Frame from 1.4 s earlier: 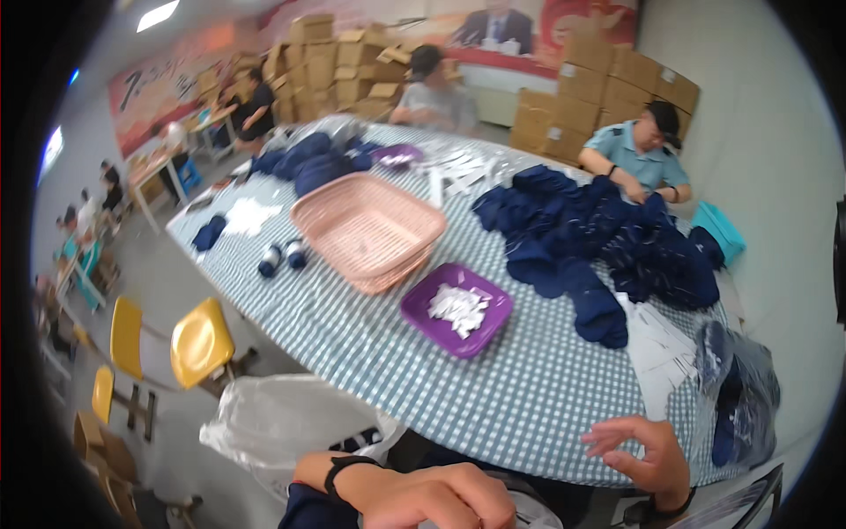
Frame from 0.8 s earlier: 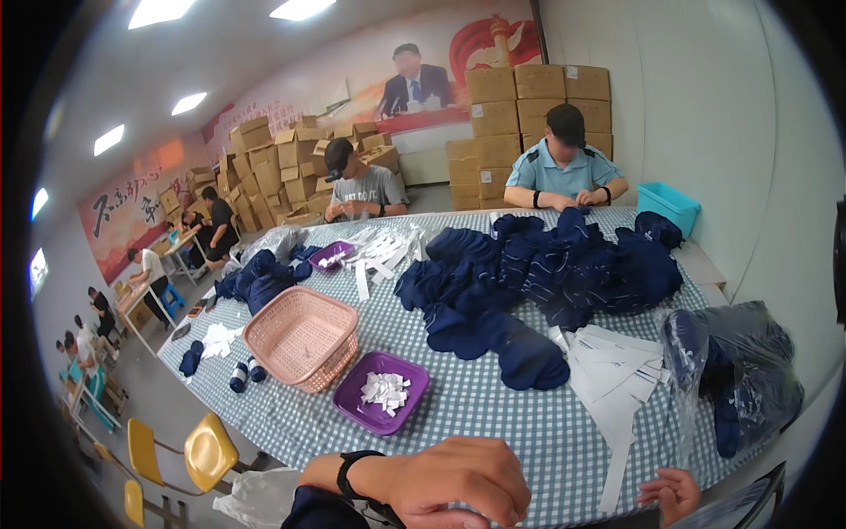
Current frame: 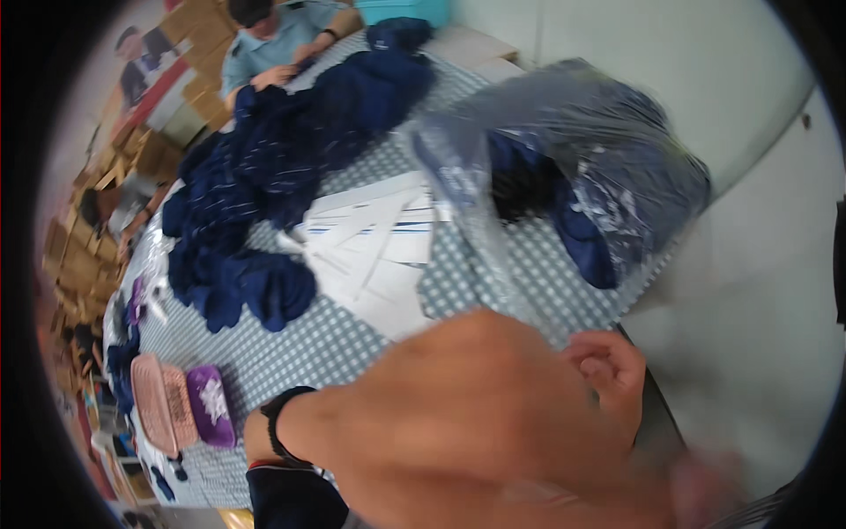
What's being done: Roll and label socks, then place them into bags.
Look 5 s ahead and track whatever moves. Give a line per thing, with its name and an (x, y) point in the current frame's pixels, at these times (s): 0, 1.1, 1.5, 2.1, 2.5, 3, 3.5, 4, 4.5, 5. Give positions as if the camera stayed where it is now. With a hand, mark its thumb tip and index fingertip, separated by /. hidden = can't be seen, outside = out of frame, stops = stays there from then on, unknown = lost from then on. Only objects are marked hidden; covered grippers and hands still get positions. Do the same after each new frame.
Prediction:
stack of navy fabric pieces with black straps: (601, 238) (601, 238) (601, 238) (601, 238) (601, 238) (609, 215) (614, 196) (624, 190) (641, 198) (621, 205)
clear plastic bag of navy fabric pieces: (562, 165) (564, 154) (565, 157) (556, 149) (554, 152) (555, 137) (542, 133) (541, 125) (557, 124) (540, 129)
left hand: (523, 358)/(567, 279) (584, 242)/(577, 171) (577, 241)/(552, 183) (578, 253)/(558, 189) (577, 255)/(557, 192) (580, 259)/(557, 195) (591, 256)/(567, 197) (602, 249)/(562, 195) (601, 254)/(560, 205) (592, 201)/(551, 203)
right hand: (582, 356)/(574, 333) (671, 148)/(670, 159) (683, 159)/(680, 165) (598, 238)/(624, 200) (597, 224)/(614, 201) (642, 177)/(666, 170) (659, 157)/(670, 161) (655, 133)/(657, 137) (660, 163)/(650, 143) (656, 155)/(661, 135)

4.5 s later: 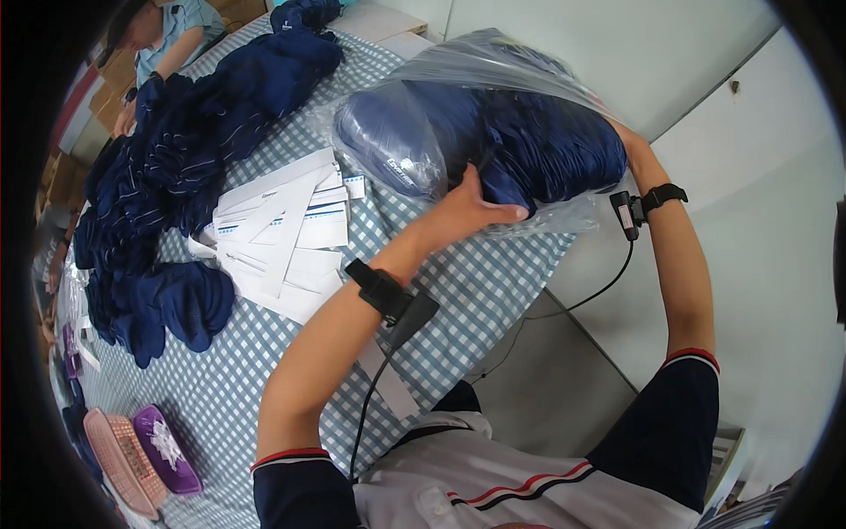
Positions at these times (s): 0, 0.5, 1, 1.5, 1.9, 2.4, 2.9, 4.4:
stack of navy fabric pieces with black straps: (553, 153) (532, 163) (508, 179) (397, 217) (389, 86) (437, 67) (433, 66) (197, 223)
clear plastic bag of navy fabric pieces: (465, 86) (447, 92) (440, 200) stops
left hand: (519, 210)/(468, 168) (506, 158)/(458, 168) (446, 160)/(449, 163) (243, 210)/(295, 183) (204, 33)/outside (369, 60)/(345, 68) (341, 70)/(314, 75) (255, 425)/(233, 394)
right hand: (567, 122)/(557, 104) (564, 114)/(567, 96) (572, 125)/(538, 139) (474, 135)/(425, 160) (473, 24)/(441, 53) outside/(477, 14) (480, 5)/outside (129, 316)/(126, 306)

